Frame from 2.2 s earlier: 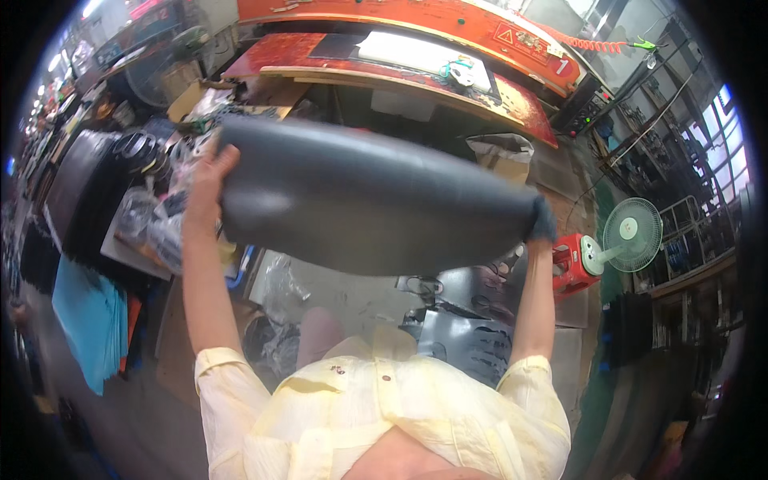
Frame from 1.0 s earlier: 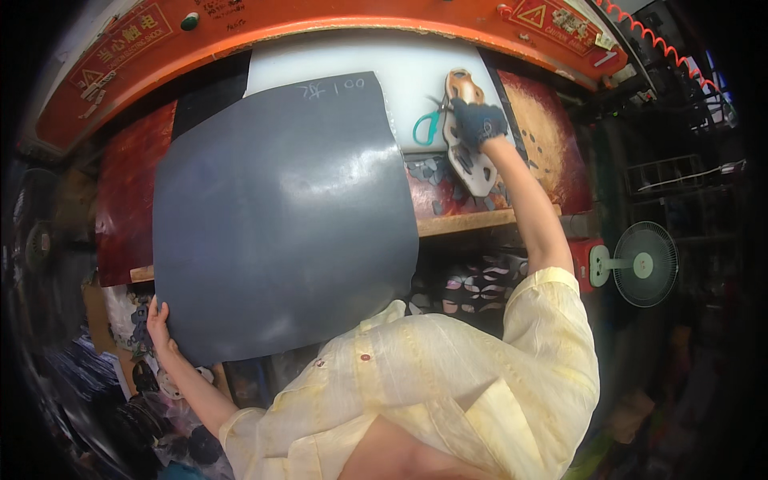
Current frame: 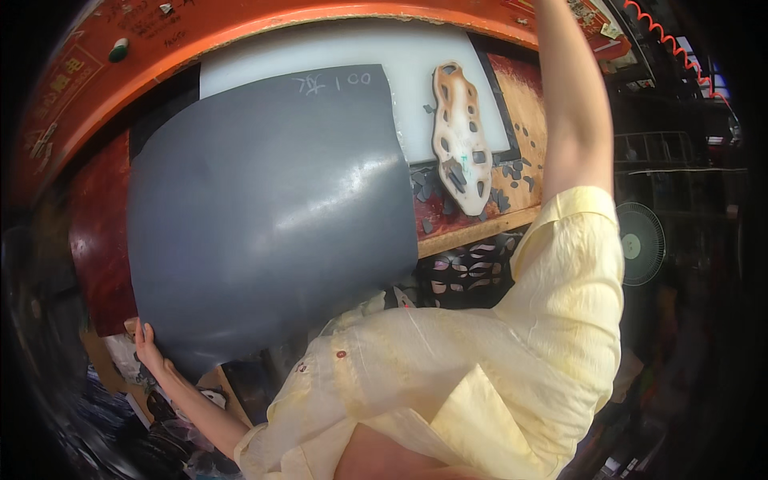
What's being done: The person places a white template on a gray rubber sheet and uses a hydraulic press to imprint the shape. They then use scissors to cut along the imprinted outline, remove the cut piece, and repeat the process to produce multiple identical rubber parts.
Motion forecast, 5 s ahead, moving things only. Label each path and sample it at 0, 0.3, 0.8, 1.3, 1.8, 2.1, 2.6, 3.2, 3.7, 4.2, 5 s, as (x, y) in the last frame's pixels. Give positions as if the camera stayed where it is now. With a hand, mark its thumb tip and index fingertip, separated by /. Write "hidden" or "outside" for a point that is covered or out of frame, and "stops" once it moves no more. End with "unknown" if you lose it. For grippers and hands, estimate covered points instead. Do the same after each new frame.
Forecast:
gray rubber sheet: (270, 210) (271, 207) (273, 209) (274, 202) (272, 203) (274, 205) (268, 204) (270, 208) (269, 203) (252, 205) (317, 190)
white shoe-shaped cutting template: (460, 139) (456, 137) (459, 135) (588, 140) (545, 155) (554, 163) (525, 156) (506, 167) stops
green-handled scissors: (440, 88) (418, 69) (418, 69) (418, 69) (418, 69) (418, 69) (418, 69) (405, 70) (450, 51) outside hidden
left hand: (146, 322)/(140, 315) (146, 315)/(142, 306) (151, 306)/(148, 297) (148, 306)/(146, 299) (144, 307)/(144, 300) (145, 309)/(145, 302) (141, 310)/(139, 307) (146, 312)/(145, 306) (153, 306)/(158, 299) (167, 293)/(172, 286) (213, 217)/(212, 200)
right hand: outside (443, 91)/(481, 80) (432, 126)/(468, 95) (604, 142)/(606, 120) (572, 155)/(568, 151) (552, 141)/(566, 132) (530, 172)/(531, 171) (418, 75)/(404, 56) (449, 55)/(451, 32) outside (512, 142)/(514, 144)

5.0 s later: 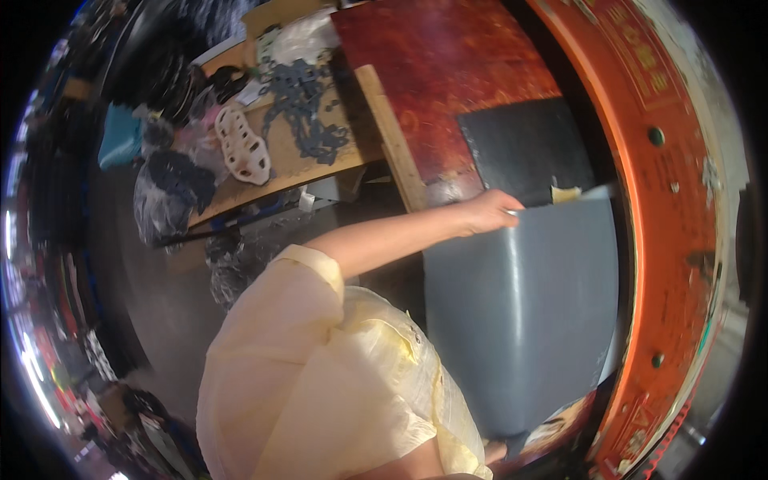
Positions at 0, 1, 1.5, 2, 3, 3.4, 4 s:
gray rubber sheet: (522, 306) (438, 172) stops
bunch of gray perforated rubber cutouts: (302, 110) (312, 108) (298, 104) (271, 72) (213, 108) (242, 73) (239, 85)
left hand: (516, 223)/(524, 215) (298, 82)/(292, 82) (292, 81)/(288, 91) (268, 45)/(277, 54) (181, 81)/(193, 80) (194, 54)/(201, 43) (202, 69)/(212, 60)
right hand: (537, 423)/(533, 424) (370, 115)/(361, 116) (350, 120)/(353, 114) (358, 97)/(353, 97) (301, 80)/(319, 78) (316, 86)/(324, 79) (309, 58)/(306, 49)

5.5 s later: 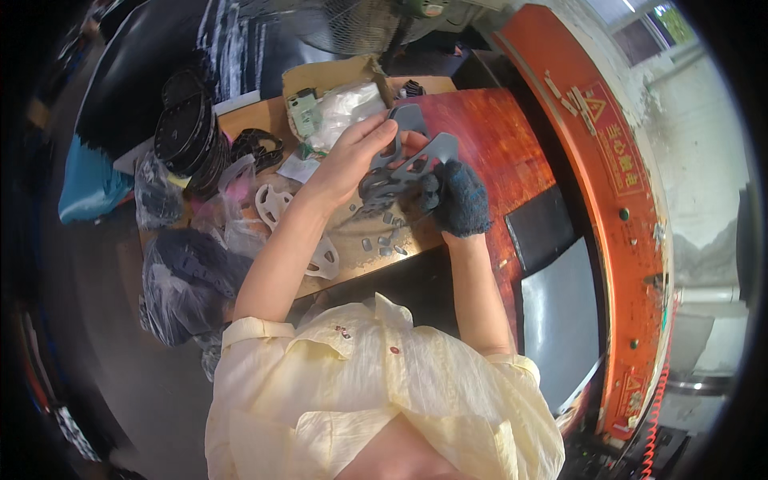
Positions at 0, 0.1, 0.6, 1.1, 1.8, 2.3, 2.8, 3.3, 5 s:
gray rubber sheet: (560, 318) (560, 318) (560, 318) (560, 318) (557, 332) (558, 342) (570, 348) (558, 339) (569, 317)
white shoe-shaped cutting template: (574, 406) (574, 406) (574, 406) (574, 406) (574, 406) (574, 406) (574, 406) (574, 406) (612, 313)
bunch of gray perforated rubber cutouts: (398, 166) (416, 175) (452, 203) (376, 208) stops
left hand: (400, 123)/(419, 124) (429, 146)/(437, 133) (445, 210)/(462, 177) (353, 158)/(361, 168) (435, 196)/(438, 187) (528, 256)/(524, 247) (592, 285)/(587, 278) (524, 231)/(520, 225) (540, 292)/(540, 282)
right hand: (446, 163)/(433, 161) (454, 172)/(441, 168) (457, 199)/(488, 169) (382, 194)/(384, 195) (531, 396)/(537, 407) (535, 410)/(530, 411) (561, 404)/(553, 408) (563, 395)/(555, 398) (576, 325)/(582, 318)

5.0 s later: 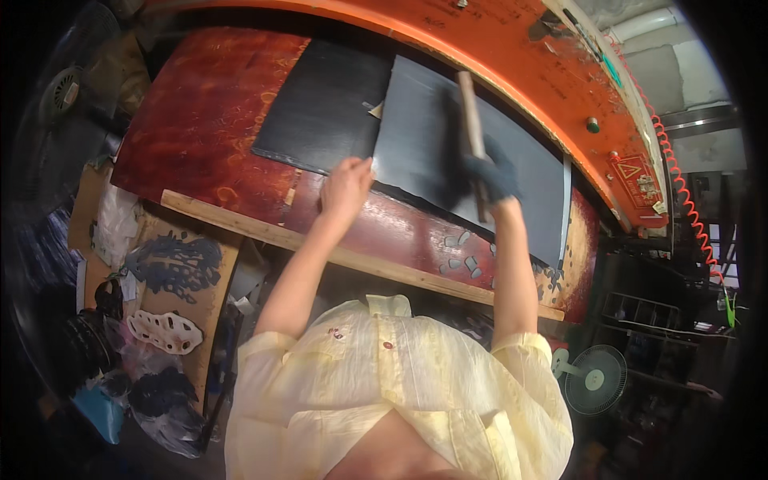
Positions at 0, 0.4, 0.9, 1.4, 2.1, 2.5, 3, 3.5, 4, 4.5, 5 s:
white shoe-shaped cutting template: (474, 144) (434, 109) (458, 121) (456, 121) (451, 115) (445, 111) (441, 112) (431, 111) (443, 120) stops
left hand: (379, 174)/(372, 162) (371, 245)/(372, 232) (351, 162)/(346, 154) (376, 132)/(373, 127) (320, 104)/(322, 101) (376, 127)/(377, 127) (374, 144)/(361, 155) (369, 159)/(363, 166) (365, 133)/(362, 130) (377, 124)/(369, 118) (364, 124)/(352, 125)
right hand: (475, 167)/(485, 146) (408, 128)/(443, 111) (441, 143)/(469, 132) (427, 140)/(459, 127) (421, 137)/(455, 120) (409, 127)/(446, 114) (404, 127)/(439, 114) (396, 133)/(428, 119) (504, 188)/(522, 190) (549, 222)/(560, 235) (544, 248)/(551, 260)

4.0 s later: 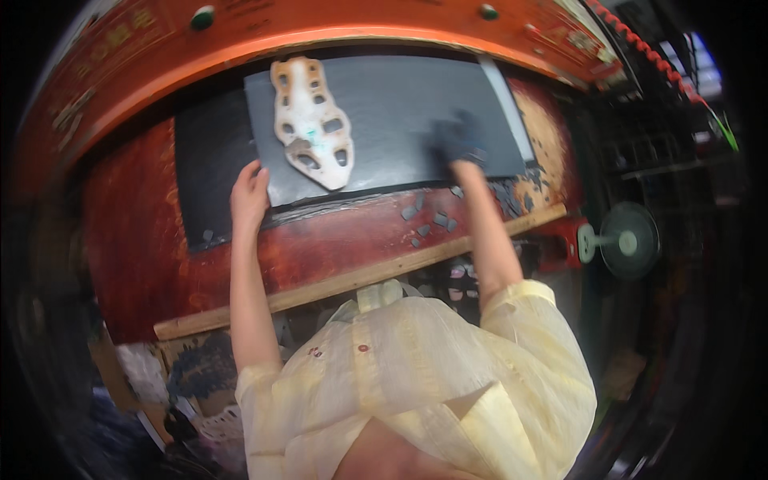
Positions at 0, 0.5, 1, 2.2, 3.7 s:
gray rubber sheet: (384, 124) (383, 119) (380, 124) (358, 108) (358, 108)
red wooden sliding press table: (324, 222) (324, 222) (324, 222) (307, 227) (323, 144)
left hand: (268, 169)/(266, 165) (271, 156)/(262, 153) (262, 161)/(254, 168) (298, 274)/(296, 266) (291, 168)/(276, 152)
right hand: (432, 127)/(453, 116) (500, 127)/(519, 133) (510, 154)/(524, 160) (490, 146)/(501, 145) (398, 222)/(396, 232)

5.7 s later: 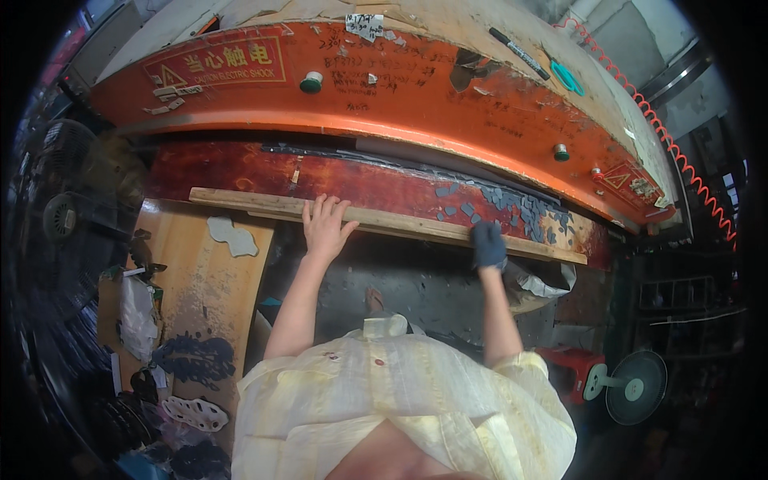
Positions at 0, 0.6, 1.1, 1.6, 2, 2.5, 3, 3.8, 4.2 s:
gray rubber sheet: (438, 194) (438, 194) (438, 194) (438, 194) (438, 194) (461, 206) (447, 218) (420, 215) (416, 218)
white shoe-shaped cutting template: (393, 169) (393, 169) (393, 169) (393, 169) (380, 170) (423, 202) (441, 211) (515, 256) (515, 256)
red wooden sliding press table: (372, 186) (344, 187) (306, 213) (333, 224) (338, 272) stops
left hand: (353, 223)/(345, 203) (359, 221)/(352, 202) (359, 271)/(349, 251) (333, 274)/(333, 269) (337, 221)/(327, 204) (353, 214)/(338, 194) (355, 239)/(339, 232) (333, 258)/(342, 230) (340, 258)/(347, 245)
right hand: (480, 228)/(479, 225) (379, 266)/(378, 262) (273, 189)/(272, 180) (405, 220)/(429, 197) (360, 177)/(403, 138) (413, 195)/(431, 160) (434, 200)/(436, 168) (468, 252)/(487, 229) (363, 286)/(367, 241)

